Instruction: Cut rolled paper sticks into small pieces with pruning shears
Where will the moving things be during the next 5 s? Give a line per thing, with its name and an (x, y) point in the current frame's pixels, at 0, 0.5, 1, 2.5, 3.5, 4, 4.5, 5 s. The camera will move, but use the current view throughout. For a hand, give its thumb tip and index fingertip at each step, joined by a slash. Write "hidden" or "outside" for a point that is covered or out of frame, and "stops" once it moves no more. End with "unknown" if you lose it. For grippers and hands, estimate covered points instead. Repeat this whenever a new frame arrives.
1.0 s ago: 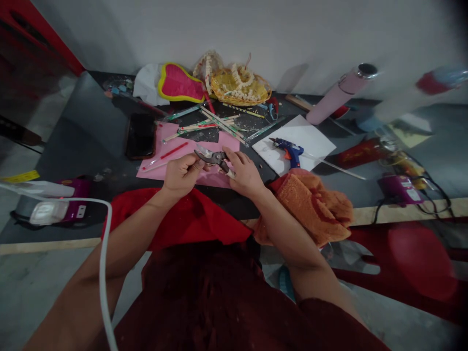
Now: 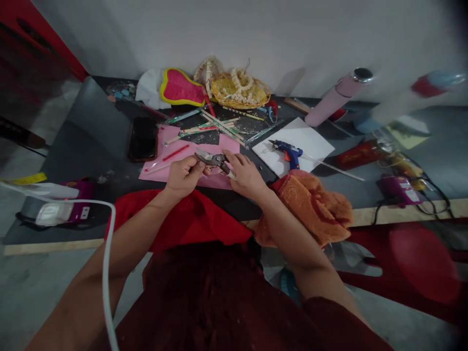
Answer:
left hand: (206, 161)/(208, 171) (204, 162)/(208, 170) (205, 160)/(206, 166) (206, 161)/(206, 170) (213, 172)/(208, 177) (211, 163)/(209, 169) stops

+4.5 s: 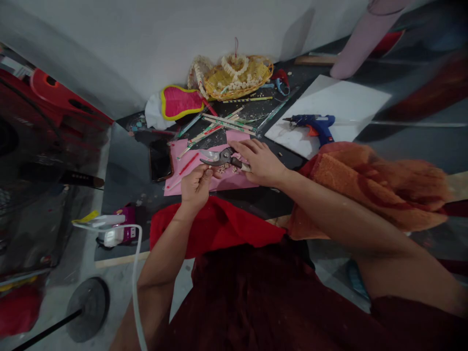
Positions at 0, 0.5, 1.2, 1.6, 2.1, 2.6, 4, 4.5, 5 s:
left hand: (212, 169)/(218, 168) (213, 169)/(218, 171) (208, 166)/(216, 172) (212, 169)/(218, 170) (212, 168)/(216, 167) (211, 168)/(216, 174) (213, 169)/(220, 172) (214, 172)/(221, 182) (211, 169)/(215, 179)

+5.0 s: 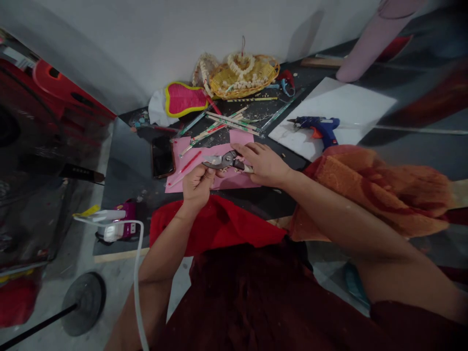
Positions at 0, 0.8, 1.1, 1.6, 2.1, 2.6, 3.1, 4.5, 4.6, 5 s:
right hand: (242, 169)/(231, 145) (245, 168)/(232, 146) (245, 168)/(232, 147) (244, 169)/(232, 150) (243, 167)/(233, 145) (244, 166)/(232, 149) (245, 169)/(231, 149) (244, 168)/(236, 157) stops

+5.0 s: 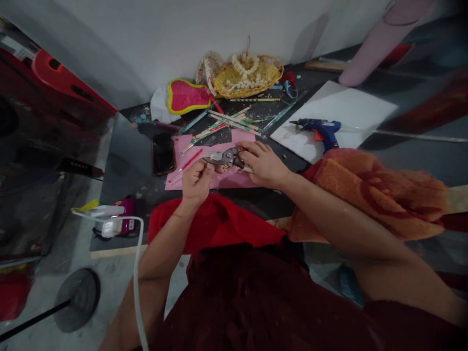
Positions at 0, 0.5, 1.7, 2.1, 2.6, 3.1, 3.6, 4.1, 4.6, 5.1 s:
pruning shears: (230, 156) (229, 156) (230, 158) (230, 161) (230, 167) (230, 159) stops
rolled paper stick: (206, 166) (209, 168) (211, 169) (217, 173) (220, 181) (212, 169) stops
left hand: (214, 163)/(217, 172) (219, 165)/(224, 173) (220, 167)/(224, 178) (220, 169)/(226, 175) (222, 179)/(225, 187) (220, 167)/(225, 176) (219, 166)/(223, 174) (218, 167)/(223, 178) (218, 166)/(223, 175) (221, 166)/(223, 173)
right hand: (245, 168)/(237, 159) (243, 169)/(236, 159) (244, 169)/(233, 148) (246, 172)/(232, 149) (245, 176)/(229, 153) (242, 170)/(233, 144) (245, 169)/(233, 148) (242, 171)/(233, 147) (247, 169)/(233, 150) (244, 169)/(234, 146)

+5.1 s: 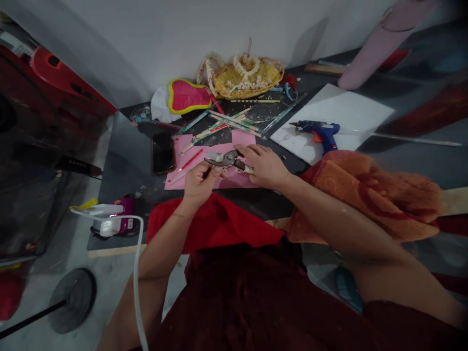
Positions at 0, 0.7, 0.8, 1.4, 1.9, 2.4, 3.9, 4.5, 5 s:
rolled paper stick: (211, 167) (211, 165) (211, 165) (221, 172) (221, 178) (212, 167) (219, 170) (215, 165) (218, 169)
left hand: (222, 166)/(223, 173) (219, 165)/(220, 175) (217, 165)/(219, 175) (223, 170)/(226, 176) (224, 176)/(226, 183) (220, 166)/(221, 174) (222, 169)/(224, 176) (222, 166)/(224, 170) (222, 168)/(223, 174)

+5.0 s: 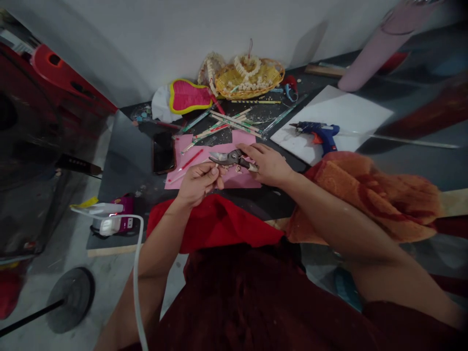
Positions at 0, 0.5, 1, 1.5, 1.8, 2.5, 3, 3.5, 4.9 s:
pruning shears: (234, 158) (234, 164) (234, 156) (232, 159) (237, 144) stops
rolled paper stick: (218, 169) (219, 176) (210, 166) (208, 164) (205, 155) hidden hidden hidden hidden
left hand: (222, 168)/(223, 174) (221, 178)/(223, 186) (219, 165)/(219, 170) (216, 167)/(217, 175) (210, 161)/(212, 166) (226, 172)/(230, 168) (226, 176)/(230, 171) (226, 173)/(229, 173) (220, 170)/(227, 162)
right hand: (247, 167)/(236, 146) (249, 172)/(232, 151) (247, 167)/(237, 144) (242, 170)/(234, 148) (241, 162)/(244, 134) (242, 156)/(246, 139) (230, 168)/(238, 185) (237, 166)/(240, 182) (249, 161)/(237, 159)

